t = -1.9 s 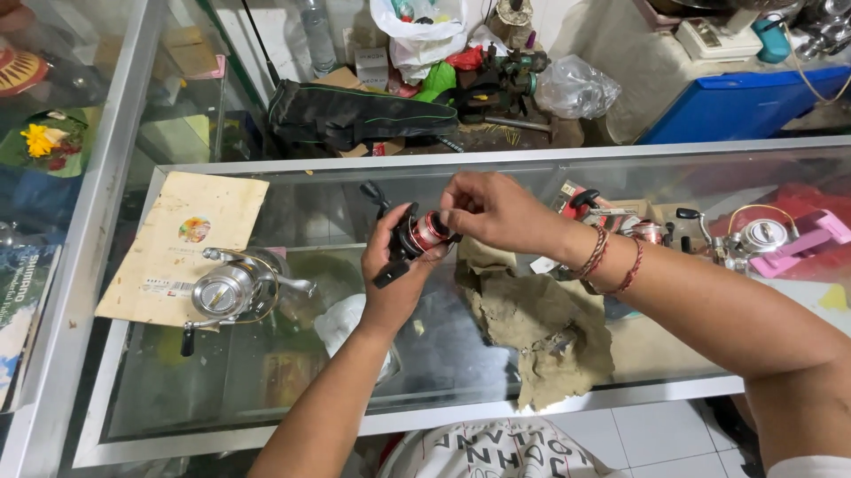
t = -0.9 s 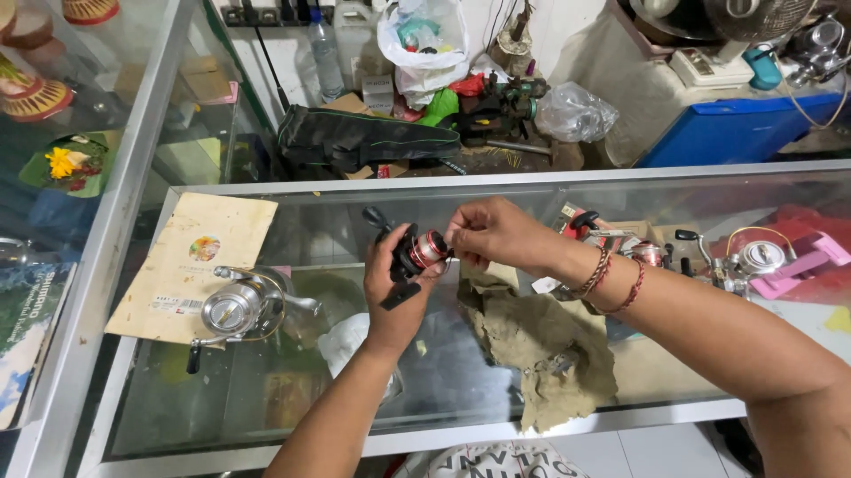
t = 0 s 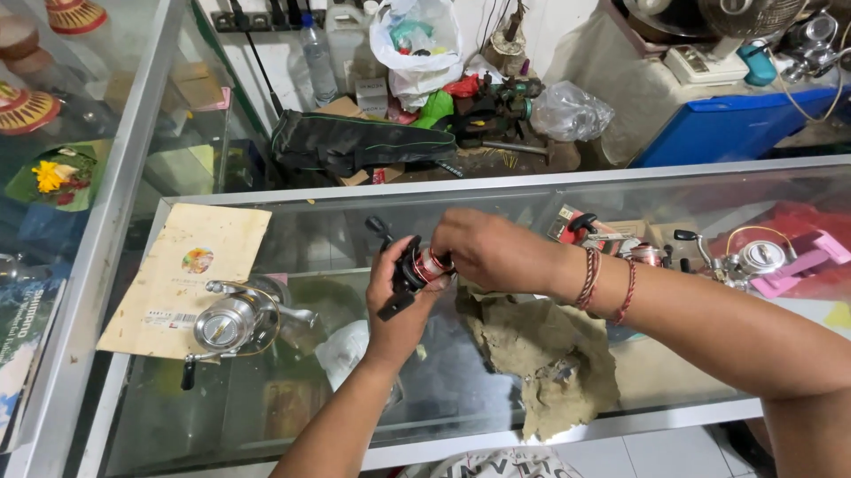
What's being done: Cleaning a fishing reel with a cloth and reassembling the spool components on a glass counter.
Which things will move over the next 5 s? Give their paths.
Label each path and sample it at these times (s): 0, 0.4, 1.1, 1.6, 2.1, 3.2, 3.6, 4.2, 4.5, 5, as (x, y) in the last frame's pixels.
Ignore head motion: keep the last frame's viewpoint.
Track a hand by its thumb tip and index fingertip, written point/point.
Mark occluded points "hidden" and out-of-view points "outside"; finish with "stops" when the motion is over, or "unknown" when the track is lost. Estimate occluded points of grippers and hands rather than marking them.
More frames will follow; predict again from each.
red metal spool: (431, 263) (425, 262) (414, 262) stops
black drag knob: (444, 259) (438, 255) (431, 253) stops
left hand: (448, 278)/(411, 240) (442, 276)/(404, 236) (450, 276)/(413, 240) (428, 268)/(389, 235) (442, 275)/(401, 239) (438, 276)/(400, 241) (443, 274)/(402, 238) (441, 280)/(408, 239) (438, 277)/(396, 238) (435, 275)/(397, 239)
right hand: (444, 267)/(442, 257) (444, 259)/(443, 254) (426, 258)/(424, 262) (430, 255)/(428, 242) (440, 243)/(441, 241) (441, 258)/(424, 257) (429, 278)/(417, 247) (433, 266)/(424, 258) (439, 256)/(438, 247) (437, 240)/(431, 238)

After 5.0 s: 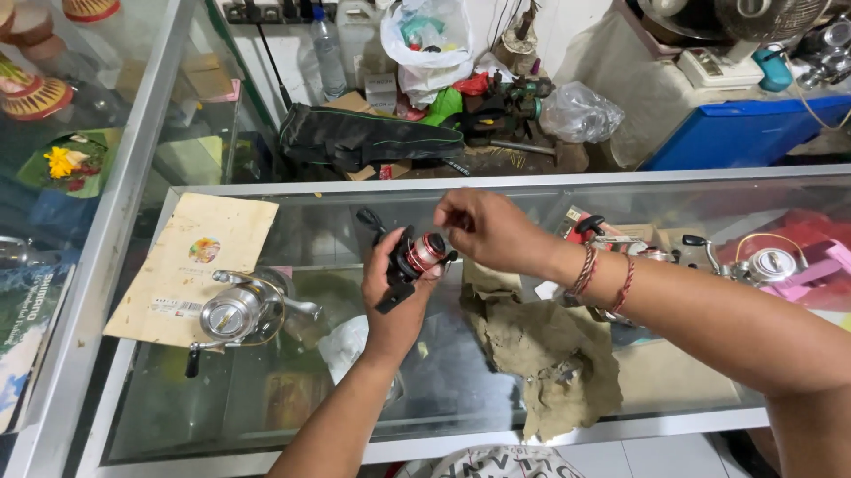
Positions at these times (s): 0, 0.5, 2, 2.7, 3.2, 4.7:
right hand: (445, 233)/(439, 231) (442, 250)/(434, 244) (430, 251)/(425, 226) (442, 240)/(440, 233) (432, 248)/(425, 238) (440, 251)/(434, 243)

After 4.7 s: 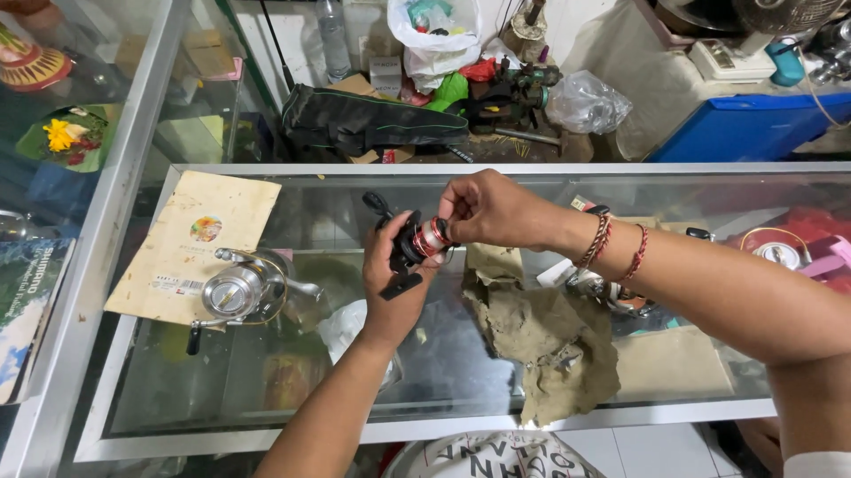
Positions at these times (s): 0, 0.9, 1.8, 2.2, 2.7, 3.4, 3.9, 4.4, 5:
black spinning reel body: (404, 244) (398, 241) (402, 240) (404, 240) (392, 237) (388, 234) (391, 237) (408, 247) (407, 247)
red metal spool: (431, 236) (420, 234) (429, 226) (449, 202) (437, 234) stops
black drag knob: (444, 230) (431, 224) hidden hidden hidden hidden (464, 219) hidden hidden
left hand: (438, 255)/(405, 213) (434, 253)/(400, 212) (442, 252)/(406, 210) (434, 257)/(403, 211) (419, 251)/(390, 206) (410, 247)/(379, 205) (414, 250)/(384, 206) (434, 255)/(409, 215) (431, 255)/(409, 214)
right hand: (447, 236)/(441, 227) (435, 231)/(429, 220) (433, 235)/(426, 208) (439, 223)/(436, 204) (433, 245)/(435, 204) (432, 239)/(426, 234) (465, 221)/(462, 216) (434, 256)/(422, 235) (433, 250)/(433, 237)

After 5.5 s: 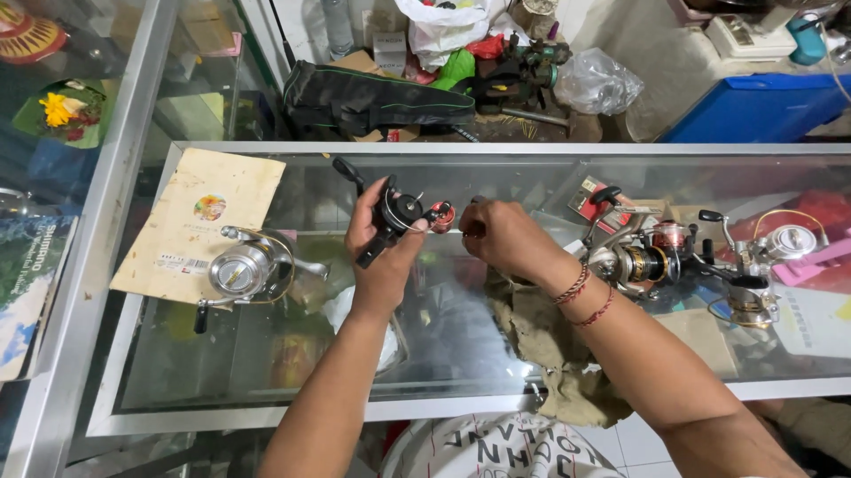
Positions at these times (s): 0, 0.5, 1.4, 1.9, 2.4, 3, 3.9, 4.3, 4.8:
black spinning reel body: (396, 212) (413, 222) (447, 245) (472, 277) (484, 285) (488, 281) (501, 288) (467, 257) (396, 208)
torn khaki cloth: (549, 349) (549, 349) (566, 338) (552, 320) (563, 318) (591, 320) (583, 341) (553, 321) (552, 351)
left hand: (425, 222)/(388, 184) (436, 244)/(411, 188) (468, 274)/(454, 212) (494, 307)/(489, 247) (503, 319)/(504, 261) (517, 303)/(515, 254) (523, 312)/(529, 264) (494, 282)/(484, 230) (421, 212)/(383, 180)
right hand: (468, 241)/(464, 235) (463, 247)/(465, 240) (535, 284)/(524, 265) (503, 292)/(489, 272) (532, 307)/(513, 297) (516, 314)/(505, 301) (538, 306)/(530, 298) (559, 296)/(555, 287) (502, 316)/(509, 306)

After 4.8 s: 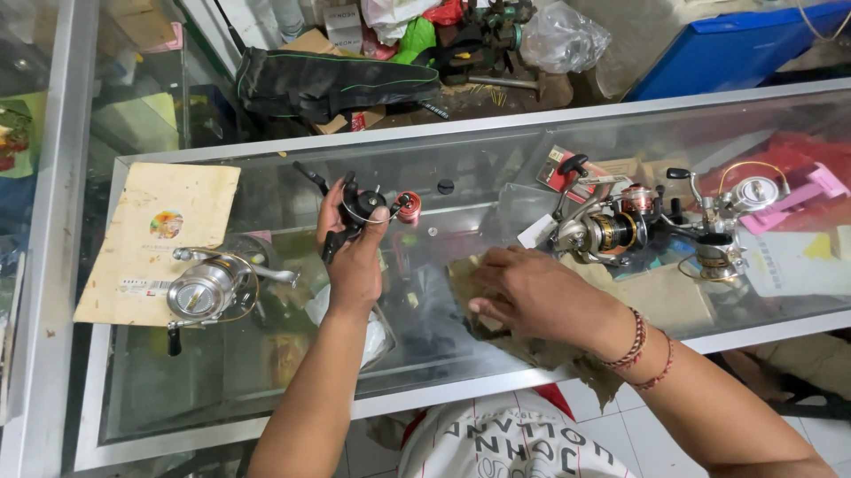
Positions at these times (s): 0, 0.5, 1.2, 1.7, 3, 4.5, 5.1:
black spinning reel body: (358, 208) (360, 207) (369, 221) (379, 219) (405, 229) stops
small pale washer: (432, 231) hidden hidden hidden (442, 215) (459, 204) (456, 205)
left hand: (383, 210)/(340, 181) (386, 208)/(347, 182) (395, 220)/(359, 192) (406, 224)/(371, 193) (429, 237)/(401, 199) (437, 240)/(408, 201) (436, 238)/(406, 200)
right hand: (476, 305)/(483, 294) (438, 236)/(428, 229) (437, 240)/(434, 235) (439, 234)/(435, 226) (445, 211)/(443, 200) (464, 203)/(461, 192) (458, 204)/(457, 189)

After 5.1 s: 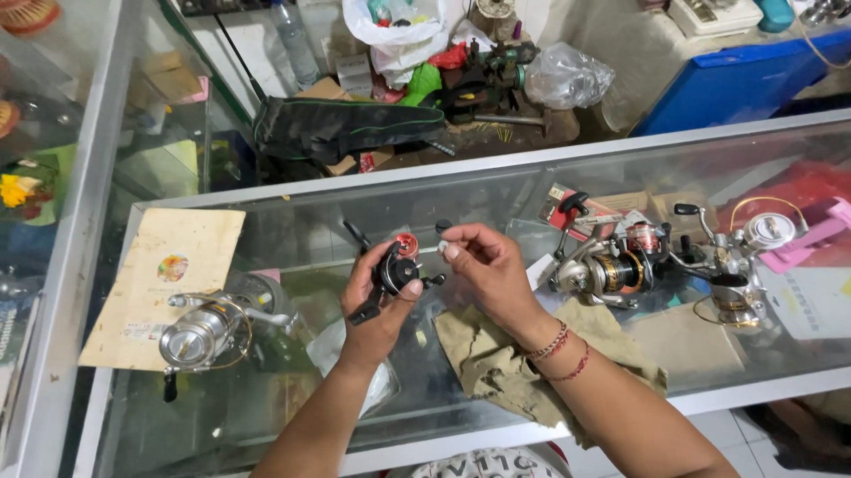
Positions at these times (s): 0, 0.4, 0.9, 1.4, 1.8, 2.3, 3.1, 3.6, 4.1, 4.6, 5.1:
black spinning reel body: (395, 274) (394, 270) (395, 274) (393, 275) (392, 276) (397, 273) (402, 276) (396, 278) (352, 263) (371, 264) (400, 285)
red metal spool: (406, 246) (406, 246) (406, 246) (406, 246) (406, 246) (406, 246) (406, 246) (406, 246) (406, 246) (435, 221) (454, 241)
small pale washer: (443, 248) (436, 254) (425, 266) (423, 265) hidden hidden hidden hidden hidden hidden hidden
left hand: (423, 281)/(394, 243) (423, 280)/(393, 242) (419, 278)/(389, 242) (418, 277)/(391, 243) (414, 276)/(395, 245) (416, 276)/(399, 245) (417, 279)/(406, 251) (418, 280)/(396, 246) (360, 266)/(344, 240) (392, 278)/(366, 238) (427, 301)/(391, 249)
right hand: (444, 247)/(445, 232) (433, 257)/(436, 243) (425, 265)/(428, 262) (424, 268)/(425, 265) (425, 269)/(425, 250) (427, 268)/(424, 255) (426, 273)/(425, 262) (435, 258)/(431, 241) (421, 241)/(410, 233) (426, 233)/(427, 198) (471, 221)/(433, 228)

